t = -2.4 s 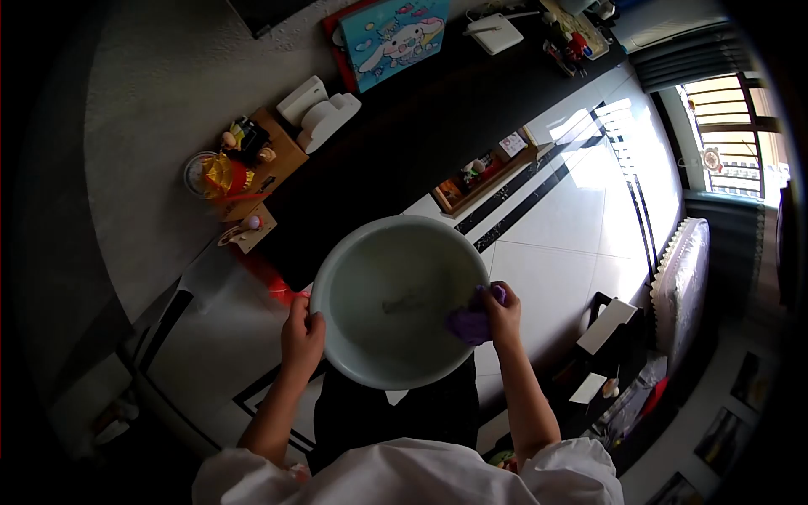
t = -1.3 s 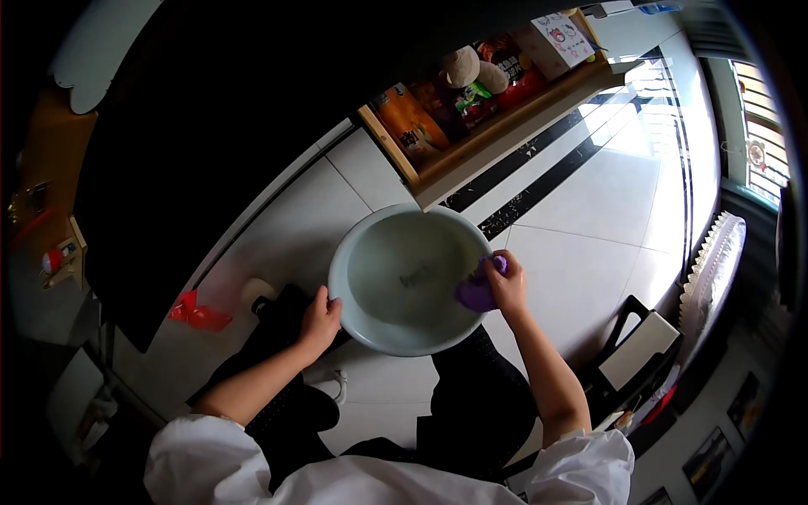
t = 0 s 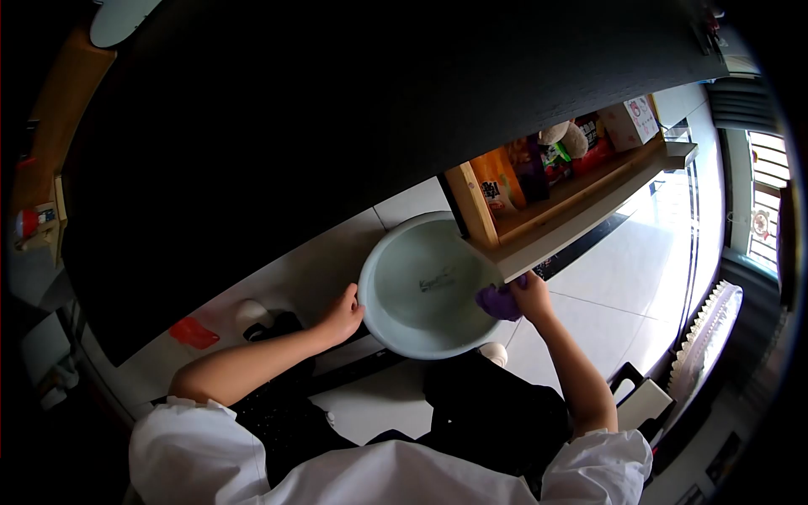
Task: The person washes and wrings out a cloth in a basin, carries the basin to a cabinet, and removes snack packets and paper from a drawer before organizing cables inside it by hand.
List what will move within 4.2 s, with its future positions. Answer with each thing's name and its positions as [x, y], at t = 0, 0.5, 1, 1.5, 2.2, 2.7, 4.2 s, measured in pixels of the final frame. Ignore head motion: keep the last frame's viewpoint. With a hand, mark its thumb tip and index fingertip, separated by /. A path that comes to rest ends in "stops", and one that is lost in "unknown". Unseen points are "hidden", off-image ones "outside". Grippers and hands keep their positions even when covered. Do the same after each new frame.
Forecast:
purple cloth: [500, 300] [413, 325] [379, 324] [372, 319] [347, 326] [355, 346] [327, 428]
left hand: [362, 306]/[360, 296] [308, 324]/[322, 316] [254, 376]/[256, 379] [253, 379]/[256, 381] [300, 355]/[311, 316] [332, 372]/[322, 354] [322, 445]/[340, 433]
right hand: [510, 282]/[514, 273] [401, 309]/[401, 295] [370, 308]/[371, 294] [363, 303]/[363, 288] [347, 307]/[349, 292] [363, 331]/[359, 305] [348, 418]/[348, 385]

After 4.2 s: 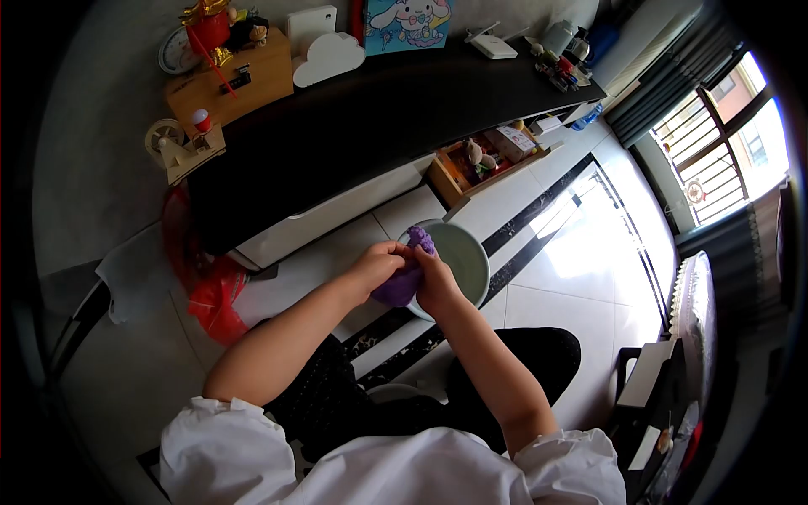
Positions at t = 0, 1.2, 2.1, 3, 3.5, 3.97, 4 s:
purple cloth: [404, 271] [405, 229] [422, 271] [367, 216] [349, 214] [359, 204] [359, 205]
left hand: [407, 261]/[416, 256] [406, 232]/[392, 222] [415, 262]/[404, 242] [360, 225]/[351, 206] [309, 220]/[312, 209] [343, 214]/[336, 196] [343, 214]/[335, 196]
right hand: [419, 245]/[414, 238] [417, 236]/[406, 217] [428, 273]/[416, 253] [372, 209]/[358, 196] [375, 194]/[371, 181] [383, 193]/[380, 179] [382, 192]/[379, 178]

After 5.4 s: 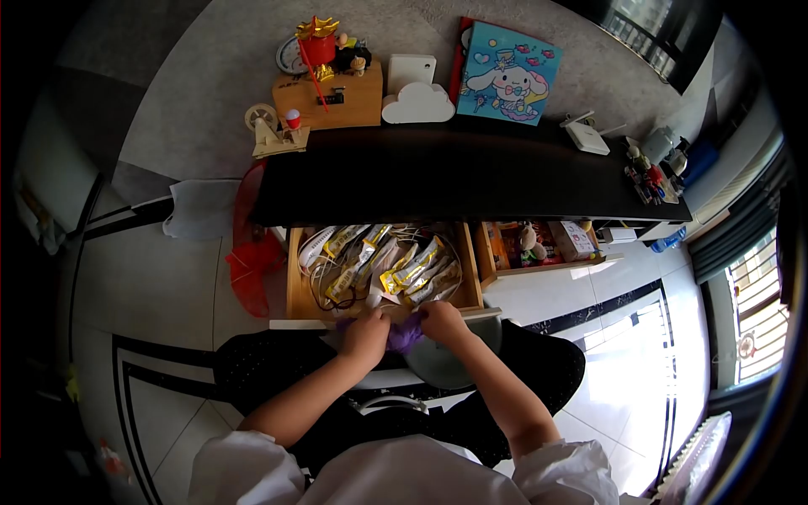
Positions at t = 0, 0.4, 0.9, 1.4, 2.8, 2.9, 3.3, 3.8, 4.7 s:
purple cloth: [401, 333] [410, 355] [417, 352] [389, 278] [400, 187] [395, 189] [387, 193] stops
wooden drawer with white front: [383, 274] [382, 289] stops
left hand: [378, 331]/[382, 324] [394, 346]/[404, 334] [395, 353]/[400, 341] [346, 248]/[353, 244] [387, 191]/[384, 166] [395, 203]/[396, 182] [389, 226]/[398, 221] [338, 329]/[359, 316] [362, 465]/[375, 439]
right hand: [423, 319]/[420, 314] [423, 343]/[420, 337] [433, 336]/[423, 331] [429, 254]/[428, 251] [423, 191]/[424, 169] [406, 202]/[407, 181] [421, 220]/[408, 217] [381, 323]/[363, 313] [421, 469]/[394, 436]

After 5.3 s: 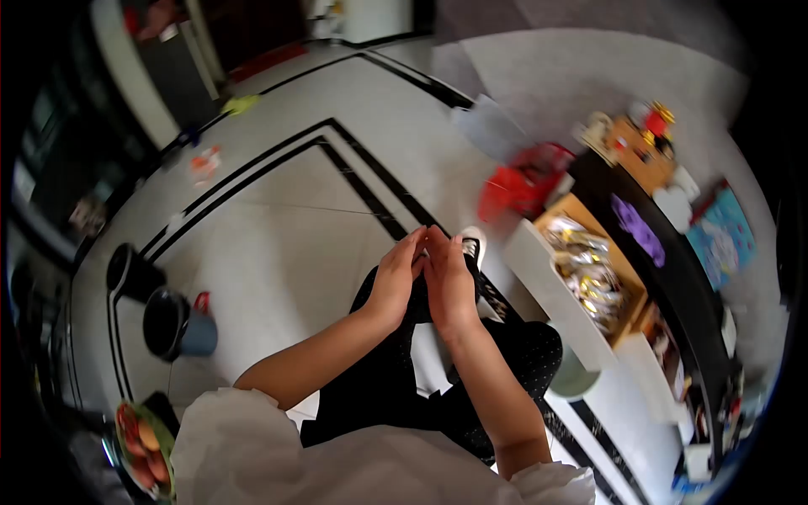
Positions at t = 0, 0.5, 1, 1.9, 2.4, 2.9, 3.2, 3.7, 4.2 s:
gray trash bin with black liner: [178, 326] [178, 326] [171, 327] [214, 350] [233, 361] [228, 359] [230, 360] [238, 363] [242, 360]
white tissue: hidden [178, 327] [178, 327] [178, 346] [179, 361] [143, 351] stops
left hand: [407, 237]/[423, 230] [163, 309]/[172, 295] [172, 344]/[184, 341] [226, 370]/[233, 364] [241, 391]/[249, 392] [200, 384]/[189, 384] [200, 388]/[189, 380] [207, 392]/[195, 383] [201, 380]/[193, 373]
right hand: [460, 238]/[429, 231] [170, 287]/[172, 298] [158, 307]/[172, 318] [208, 359]/[216, 360] [216, 357]/[223, 352] [217, 334]/[215, 334] [218, 322]/[216, 322] [225, 320]/[218, 314] [240, 324]/[239, 315]

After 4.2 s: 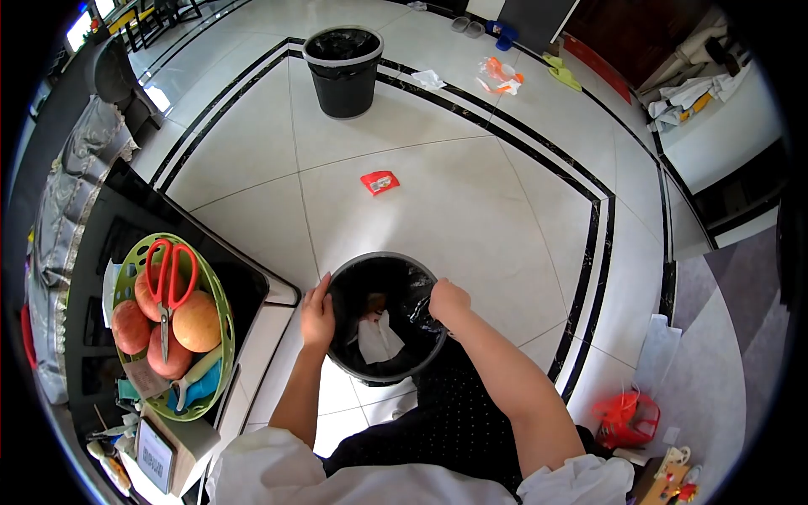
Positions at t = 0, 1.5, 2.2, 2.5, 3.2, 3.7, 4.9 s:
gray trash bin with black liner: [384, 317] [573, 331] [607, 476] outside outside [627, 483] [612, 483]
left hand: [328, 299]/[326, 279] [507, 266]/[510, 237] [618, 444]/[623, 421] [629, 485]/[636, 463] [632, 484]/[639, 466] [664, 449]/[665, 440] [653, 445]/[651, 440]
right hand: [436, 305]/[441, 292] [623, 334]/[619, 322] [618, 493]/[620, 485] outside outside outside outside

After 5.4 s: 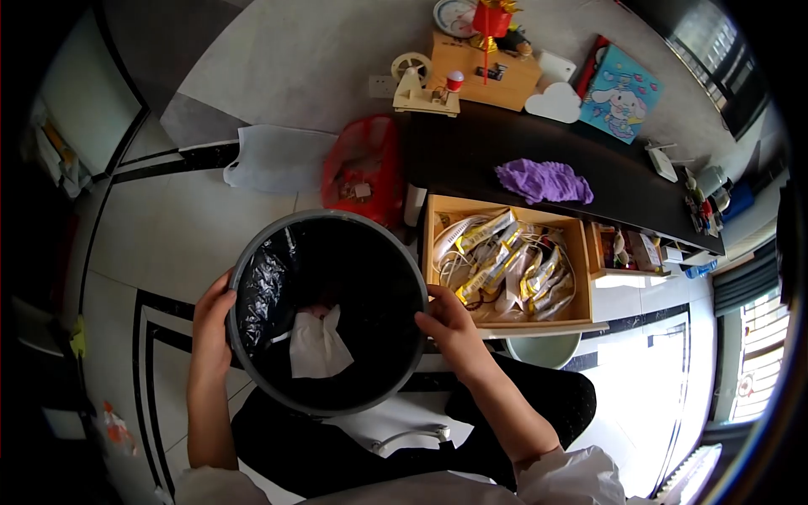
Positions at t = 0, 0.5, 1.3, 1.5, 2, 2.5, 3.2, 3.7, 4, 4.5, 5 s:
gray trash bin with black liner: [327, 312] [354, 276] [362, 272] [361, 272] [365, 257] stops
bunch of yellow and silver snack packets: [486, 250] [486, 250] [486, 250] [486, 250] [486, 250] [497, 251] [497, 249] [495, 250] [495, 252] [521, 237] [507, 256]
left hand: [232, 293]/[243, 268] [299, 235]/[309, 228] [317, 233]/[319, 229] [317, 234]/[318, 224] [476, 228]/[485, 217] [489, 238]/[489, 218] [492, 255]/[484, 248] [489, 269]/[482, 257] [488, 271]/[484, 255] [510, 250]/[510, 241] [491, 268]/[490, 259]
right hand: [415, 315]/[418, 290] [411, 284]/[428, 268] [390, 273]/[408, 275] [378, 271]/[396, 258] [475, 242]/[479, 223] [499, 268]/[516, 252] [495, 270]/[503, 262] [482, 277]/[486, 267] [481, 282]/[484, 269] [512, 247]/[524, 240] [499, 260]/[497, 252]

